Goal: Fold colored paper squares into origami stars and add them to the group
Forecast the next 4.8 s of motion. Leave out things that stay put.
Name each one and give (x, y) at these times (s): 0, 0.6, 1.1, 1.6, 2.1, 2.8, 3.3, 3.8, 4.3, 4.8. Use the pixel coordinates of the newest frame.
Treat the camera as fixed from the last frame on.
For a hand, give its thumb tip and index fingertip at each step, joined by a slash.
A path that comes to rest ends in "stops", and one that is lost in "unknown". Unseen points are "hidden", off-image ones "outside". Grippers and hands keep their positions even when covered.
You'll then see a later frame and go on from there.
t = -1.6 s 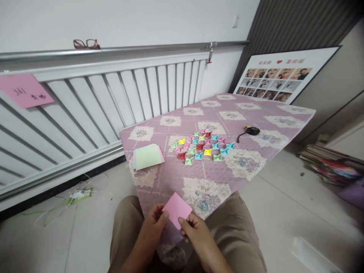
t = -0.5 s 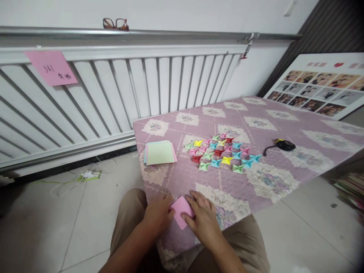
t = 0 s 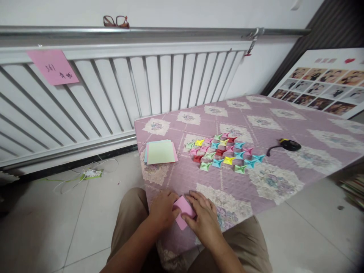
left hand: (176, 208)/(178, 203) (175, 209)/(177, 205) (175, 210)/(177, 206) (174, 210)/(176, 209) (171, 208)/(173, 211) (170, 210)/(174, 212) (171, 210)/(173, 212) (170, 211)/(173, 213) (171, 211)/(172, 212) (174, 217)/(178, 210)
right hand: (186, 214)/(185, 197) (187, 213)/(188, 210) (188, 213)/(186, 199) (189, 214)/(189, 214) (190, 212)/(189, 212) (189, 213)/(191, 219) (190, 214)/(189, 216) (190, 215)/(186, 213) stops

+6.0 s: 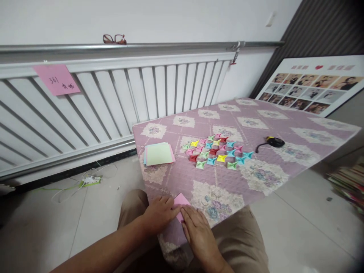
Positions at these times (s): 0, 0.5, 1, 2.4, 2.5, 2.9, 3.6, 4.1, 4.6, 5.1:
left hand: (174, 213)/(178, 208) (163, 210)/(168, 205) (182, 225)/(183, 209) (185, 244)/(187, 213) (185, 243)/(187, 213) (186, 244)/(186, 213) (185, 243)/(185, 213) (184, 241)/(181, 208) (185, 242)/(183, 211) (184, 242)/(183, 212)
right hand: (186, 221)/(179, 209) (185, 220)/(179, 210) (186, 221)/(180, 211) (186, 197)/(185, 199) (186, 196)/(186, 199) (185, 197)/(185, 202) (188, 206)/(187, 210) (188, 212)/(184, 210) stops

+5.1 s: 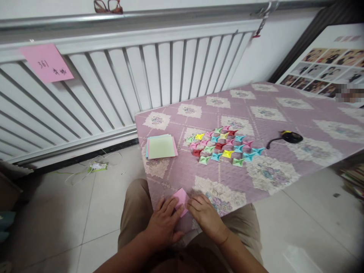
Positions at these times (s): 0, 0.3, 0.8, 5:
pink origami paper: (181, 200) (182, 200) (183, 198) (185, 194)
right hand: (187, 209)/(184, 207) (195, 214)/(188, 208) (179, 226)/(177, 206) (191, 196)/(192, 197)

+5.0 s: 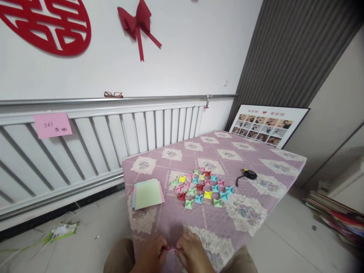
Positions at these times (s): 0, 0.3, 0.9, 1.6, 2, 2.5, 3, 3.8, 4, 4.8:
pink origami paper: (172, 249) (172, 260) (169, 264) (169, 260) (169, 260) (169, 260) (169, 260) (169, 260) (169, 260) (171, 257)
right hand: (178, 251)/(179, 252) (177, 253)/(178, 261) (179, 269)/(178, 271) (179, 262)/(182, 271) (179, 260)/(182, 271) (178, 260)/(182, 272) (178, 261)/(182, 272) (178, 262)/(182, 272) (179, 261)/(182, 268) outside/(166, 265)

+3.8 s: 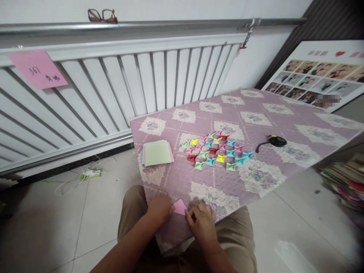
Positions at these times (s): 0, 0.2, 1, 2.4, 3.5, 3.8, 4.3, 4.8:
left hand: (173, 206)/(169, 205) (172, 207)/(169, 205) (176, 209)/(179, 209) (174, 224)/(180, 212) (169, 227)/(169, 210) (167, 227)/(169, 209) (161, 215)/(164, 200) (168, 216)/(176, 206)
right hand: (188, 210)/(191, 217) (188, 210)/(190, 214) (181, 218)/(176, 211) (195, 225)/(190, 216) (179, 228)/(175, 207) (179, 214)/(175, 206) (180, 210)/(176, 209) (182, 207)/(179, 212)

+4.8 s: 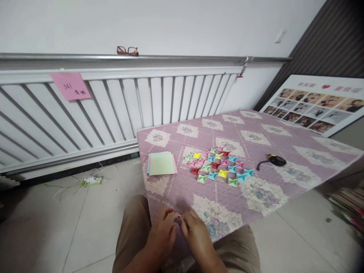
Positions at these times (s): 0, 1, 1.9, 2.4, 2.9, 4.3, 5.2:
pink origami paper: (178, 216) (182, 230) hidden hidden (182, 239) (182, 232) (181, 235)
left hand: (170, 226)/(179, 216) (180, 232)/(180, 229) (179, 245)/(173, 248) unknown
right hand: (184, 218)/(181, 223) (185, 223)/(184, 230) unknown

